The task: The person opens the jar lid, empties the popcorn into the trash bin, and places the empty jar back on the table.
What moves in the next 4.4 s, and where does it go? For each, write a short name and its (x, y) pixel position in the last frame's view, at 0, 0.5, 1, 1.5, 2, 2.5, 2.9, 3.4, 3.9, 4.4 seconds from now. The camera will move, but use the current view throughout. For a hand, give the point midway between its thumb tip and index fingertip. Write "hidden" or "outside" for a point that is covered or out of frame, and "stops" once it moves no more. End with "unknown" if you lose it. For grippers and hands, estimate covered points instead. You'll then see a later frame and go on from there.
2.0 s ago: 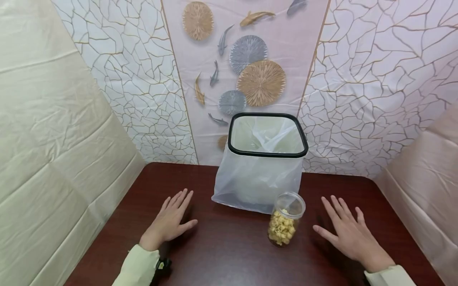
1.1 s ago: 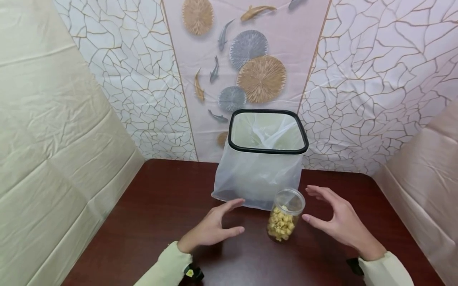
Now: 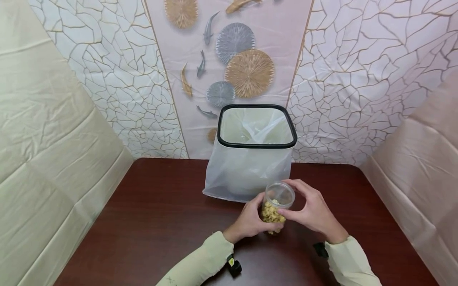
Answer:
clear plastic jar: (276, 209) (271, 207) (259, 204) (244, 201) (229, 200) (226, 199) (226, 201) (226, 202) (225, 207) (228, 210)
clear round jar lid: (280, 195) (277, 195) (271, 197) (262, 200) (255, 200) (254, 201) (254, 201) (255, 202) (254, 206) (255, 208)
yellow popcorn: (272, 214) (267, 212) (251, 209) (235, 206) (219, 201) (216, 200) (217, 201) (216, 202) (216, 206) (224, 213)
left hand: (282, 208) (280, 206) (266, 203) (249, 199) (238, 195) (236, 194) (236, 195) (236, 195) (236, 200) (238, 206)
right hand: (282, 195) (279, 196) (273, 199) (268, 200) (261, 197) (257, 198) (257, 200) (257, 202) (257, 207) (256, 208)

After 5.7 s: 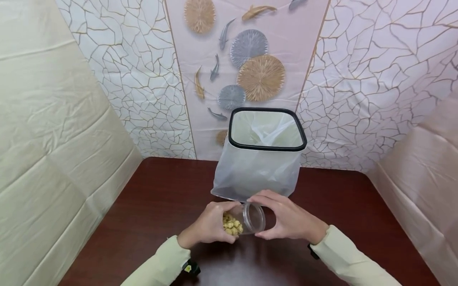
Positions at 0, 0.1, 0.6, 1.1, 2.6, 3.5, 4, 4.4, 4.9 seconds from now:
clear round jar lid: (255, 217) (253, 217) (252, 211) (253, 209) (256, 207) (258, 206) stops
right hand: (256, 218) (255, 216) (255, 205) (253, 208) (256, 204) (260, 206) stops

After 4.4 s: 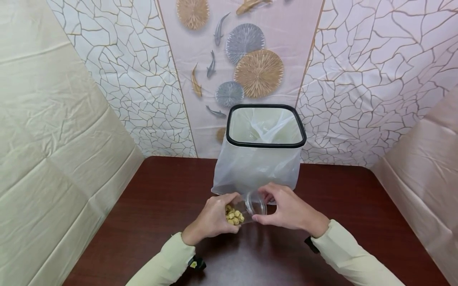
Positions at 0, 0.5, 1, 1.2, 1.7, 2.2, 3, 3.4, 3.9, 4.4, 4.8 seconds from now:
clear plastic jar: (239, 211) (240, 211) (238, 211) (233, 212) (219, 215) (218, 215) (214, 215) (200, 204) (187, 171) (195, 144) (200, 128)
clear round jar lid: (256, 204) (258, 204) (262, 203) (269, 204) (285, 215) (288, 233) (289, 238) stops
yellow popcorn: (234, 215) (235, 215) (232, 215) (228, 215) (214, 219) (213, 219) (208, 220) (194, 209) (181, 178) (187, 148) (197, 132)
left hand: (245, 213) (246, 212) (244, 213) (240, 213) (226, 212) (225, 213) (221, 213) (206, 204) (193, 174) (199, 145) (208, 131)
right hand: (259, 204) (262, 204) (266, 202) (272, 201) (288, 214) (290, 229) (290, 237) (297, 214) (310, 155) (302, 134) (297, 133)

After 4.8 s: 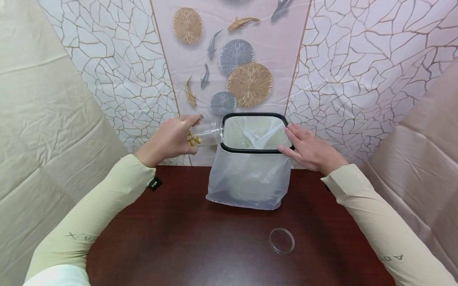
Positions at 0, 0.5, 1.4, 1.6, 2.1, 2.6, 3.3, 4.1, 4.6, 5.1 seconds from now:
clear plastic jar: (195, 135) (194, 129) (218, 125) (220, 123) (225, 122) (223, 122) (214, 121) (189, 173) (192, 183) (193, 185)
yellow popcorn: (192, 139) (193, 133) (238, 136) (236, 136) (241, 142) hidden hidden hidden hidden hidden
left hand: (203, 137) (207, 131) (235, 115) (239, 116) (247, 117) (241, 115) (217, 122) (199, 167) (202, 176) (201, 178)

